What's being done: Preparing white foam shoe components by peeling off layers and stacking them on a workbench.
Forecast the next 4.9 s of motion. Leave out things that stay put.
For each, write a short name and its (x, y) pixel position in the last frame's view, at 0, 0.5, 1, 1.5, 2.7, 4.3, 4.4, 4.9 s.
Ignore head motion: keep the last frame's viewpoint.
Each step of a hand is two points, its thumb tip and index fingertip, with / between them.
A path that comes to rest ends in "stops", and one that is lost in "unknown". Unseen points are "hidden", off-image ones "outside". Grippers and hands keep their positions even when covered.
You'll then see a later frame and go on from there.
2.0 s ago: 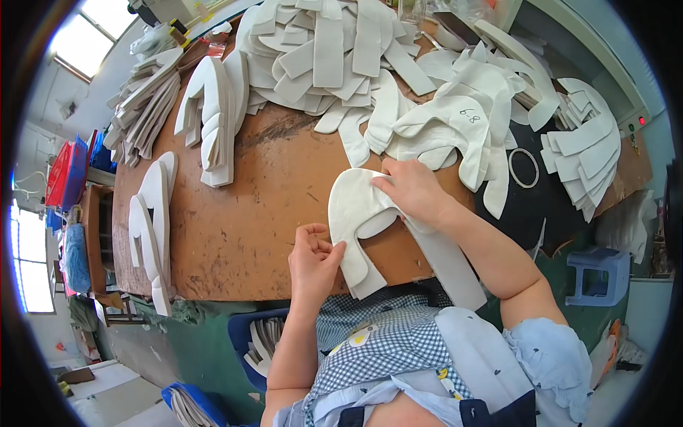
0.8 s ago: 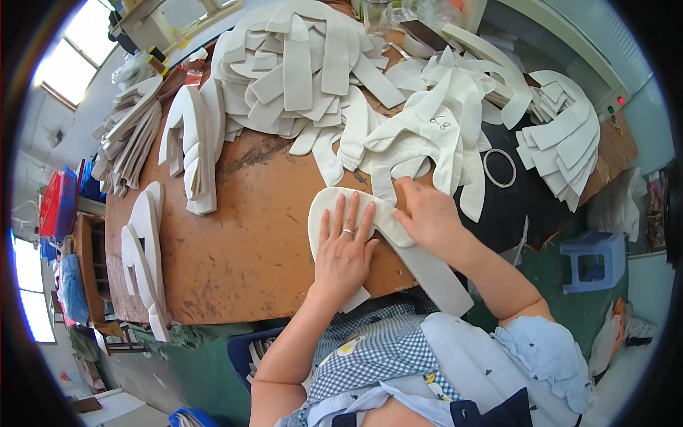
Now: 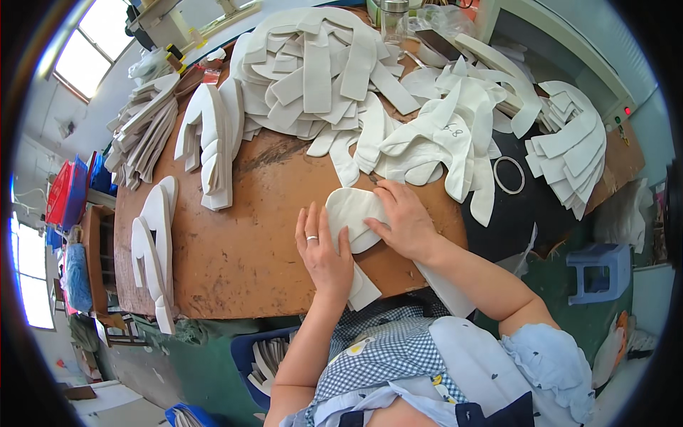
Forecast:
small white U-shaped foam piece: (349, 210) (347, 211) (354, 215) (194, 243) (223, 258) stops
large white U-shaped foam piece: (368, 237) (368, 237) (368, 237) (354, 219) (356, 214) outside (376, 1) (355, 44)
left hand: (343, 231)/(322, 211) (341, 234)/(321, 211) (339, 214)/(341, 206) (179, 259)/(175, 254) (349, 247)/(321, 219) (362, 268)/(357, 240) (361, 263)/(358, 236) (229, 270)/(211, 275)
right hand: (371, 219)/(375, 191) (379, 212)/(377, 201) (379, 205)/(381, 199) (384, 216)/(377, 193) (370, 213)/(372, 192) (428, 4)/outside (388, 3)/(385, 1) (352, 225)/(330, 210)

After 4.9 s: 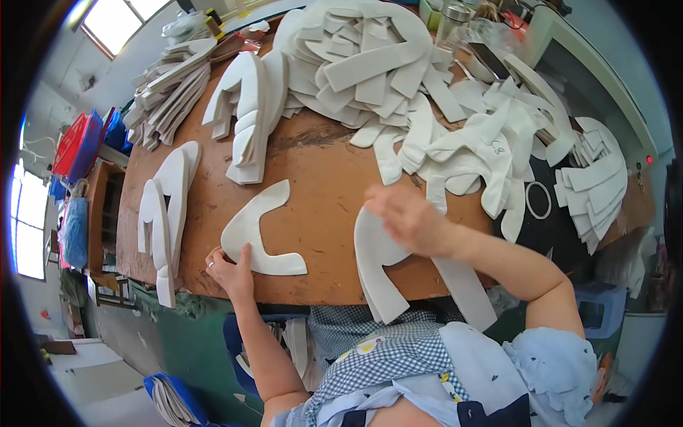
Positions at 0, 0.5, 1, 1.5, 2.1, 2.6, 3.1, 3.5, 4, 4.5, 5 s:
small white U-shaped foam piece: (242, 234) (383, 233) (386, 230) (383, 226) (380, 224) (378, 218) (390, 218) (387, 219) (379, 221) (381, 222) (373, 220)
left hand: (245, 247)/(225, 250) (365, 239)/(353, 228) (365, 244)/(361, 257) (360, 241)/(355, 253) (365, 274)/(349, 261) (412, 259)/(410, 215) (411, 261)/(421, 223) (411, 267)/(418, 229) (377, 248)/(350, 221) (371, 247)/(360, 225) (369, 244)/(367, 229)
right hand: (388, 222)/(371, 203) (413, 228)/(403, 215) (400, 209)/(410, 210) (396, 209)/(409, 209) (394, 208)/(408, 206) (402, 211)/(410, 205) (441, 234)/(444, 219) (448, 251)/(460, 230) (396, 247)/(394, 213) (405, 236)/(400, 219) (368, 219)/(377, 228)

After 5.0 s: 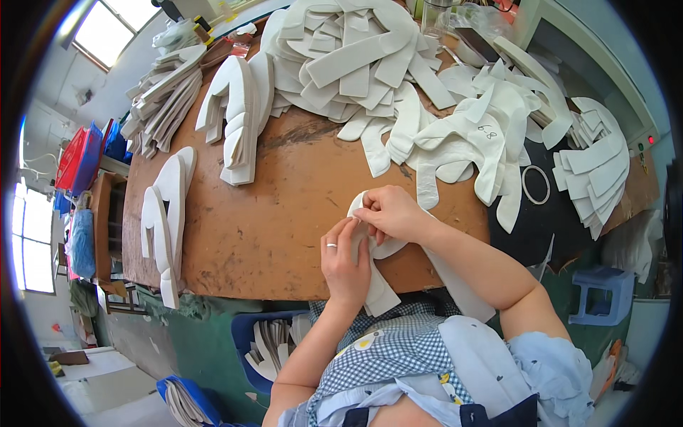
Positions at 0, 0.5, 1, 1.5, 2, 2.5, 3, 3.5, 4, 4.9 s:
small white U-shaped foam piece: (361, 213) (360, 214) (358, 209) (359, 211) (359, 210) (369, 216) (386, 223) (387, 220) (184, 271) (228, 223)
large white U-shaped foam piece: (386, 244) (386, 244) (386, 244) (386, 244) (386, 244) (386, 244) (386, 244) (386, 244) (386, 244) (382, 221)
left hand: (359, 238)/(355, 223) (353, 228)/(350, 224) (363, 229)/(360, 211) (351, 209)/(347, 210) (352, 208)/(346, 208) (347, 209)/(345, 208) (365, 218)/(368, 200) (369, 236)/(357, 222) (177, 279)/(157, 273) (359, 244)/(343, 230)
right hand: (356, 212)/(367, 221) (364, 210)/(362, 217) (365, 208)/(361, 214) (363, 211)/(363, 216) (361, 208)/(359, 215) (382, 236)/(384, 240) (398, 242)/(395, 247) (379, 182)/(382, 198) (400, 238)/(386, 208) (410, 225)/(413, 207)

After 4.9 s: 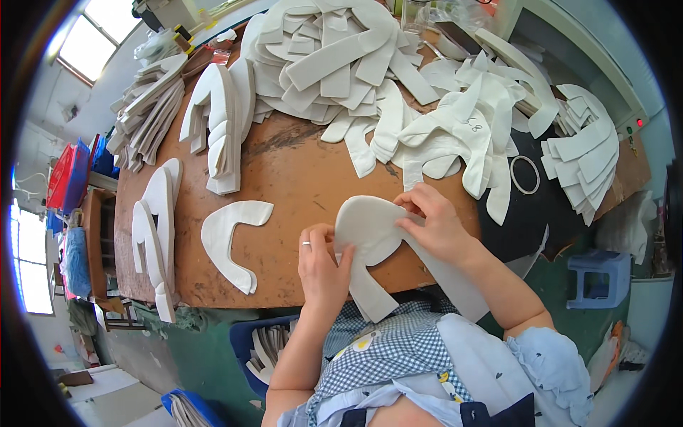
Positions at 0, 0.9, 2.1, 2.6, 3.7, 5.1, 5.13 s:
small white U-shaped foam piece: (219, 232) (219, 232) (219, 232) (219, 232) (219, 228) (339, 214) (338, 213)
large white U-shaped foam piece: (370, 222) outside (371, 34) stops
bunch of thin white curved foam pieces: (390, 121) (390, 121) (396, 129) (461, 121) stops
left hand: (350, 246)/(332, 233) (368, 268)/(370, 242) (364, 267)/(371, 245) (366, 266)/(369, 244) (226, 250)/(210, 255) (297, 227)/(296, 219) (296, 228)/(297, 220)
right hand: (399, 223)/(402, 205) (490, 36)/(482, 25) (389, 111)/(396, 111) (469, 117)/(477, 109) (371, 266)/(354, 227) (360, 192)/(341, 201) (361, 192)/(342, 201)

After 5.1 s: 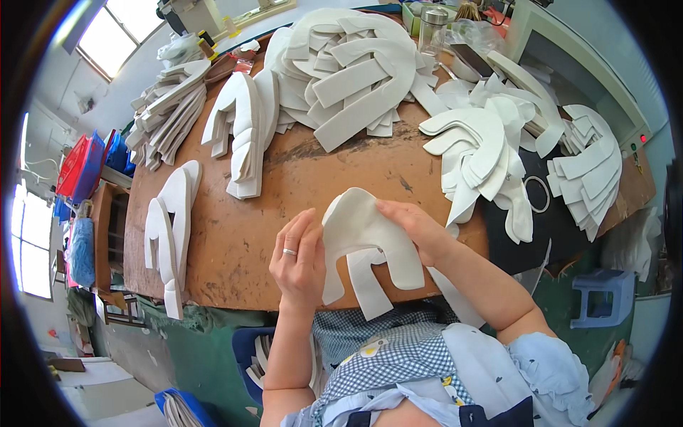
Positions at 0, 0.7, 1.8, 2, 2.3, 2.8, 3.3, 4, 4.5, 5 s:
small white U-shaped foam piece: (357, 222) (340, 228) (244, 233) stops
small white U-shaped foam layer: hidden (340, 260) (380, 237) (379, 231) (374, 225) (372, 226) (369, 225) (374, 223) (374, 216) (373, 216)
left hand: (316, 233)/(318, 225) (295, 237)/(289, 234) (359, 249)/(357, 250) (358, 242)/(353, 251) (353, 236)/(347, 247) (351, 237)/(343, 246) (354, 270)/(339, 259) (379, 261)/(367, 229) (403, 265)/(404, 227) (405, 243)/(401, 213)
right hand: (379, 203)/(360, 211) (363, 204)/(350, 226) (392, 226)/(386, 228) (389, 216)/(398, 218) (383, 208)/(393, 208) (379, 208)/(391, 209) (379, 206)/(391, 206) (383, 207)/(394, 205) (431, 236)/(436, 216) (403, 249)/(402, 211)

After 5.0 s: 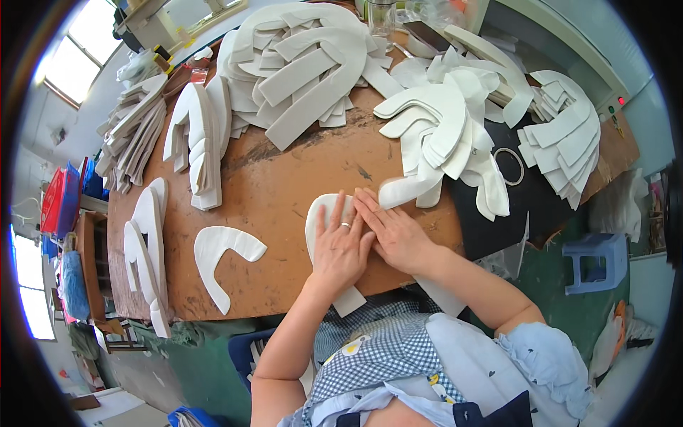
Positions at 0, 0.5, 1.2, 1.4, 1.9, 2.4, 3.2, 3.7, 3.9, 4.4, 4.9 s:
small white U-shaped foam piece: (215, 242) (215, 242) (215, 242) (215, 242) (215, 242) (215, 242) (217, 243) (294, 228) (325, 229) (326, 220) (324, 220)
large white U-shaped foam piece: (363, 230) (363, 230) (326, 210) (325, 211) (330, 231) outside (328, 48) stops
small white U-shaped foam layer: (333, 210) (338, 214) (332, 211) (332, 212) (337, 229) outside hidden hidden hidden hidden hidden
left hand: (369, 234)/(361, 203) (325, 230)/(303, 221) (325, 234)/(306, 221) (322, 237)/(305, 227) (295, 239)/(320, 229) (360, 277)/(357, 250) (212, 269)/(198, 274) (242, 262)/(238, 251) (296, 252)/(298, 248) (301, 240)/(299, 250) (300, 241)/(298, 250)
right hand: (369, 240)/(361, 201) (383, 266)/(385, 226) (369, 232)/(367, 205) (368, 232)/(364, 208) (374, 241)/(373, 221) (456, 5)/outside (353, 267)/(330, 235) (331, 222)/(313, 197) (349, 219)/(345, 216) (334, 202)/(345, 200) (332, 202)/(345, 200)

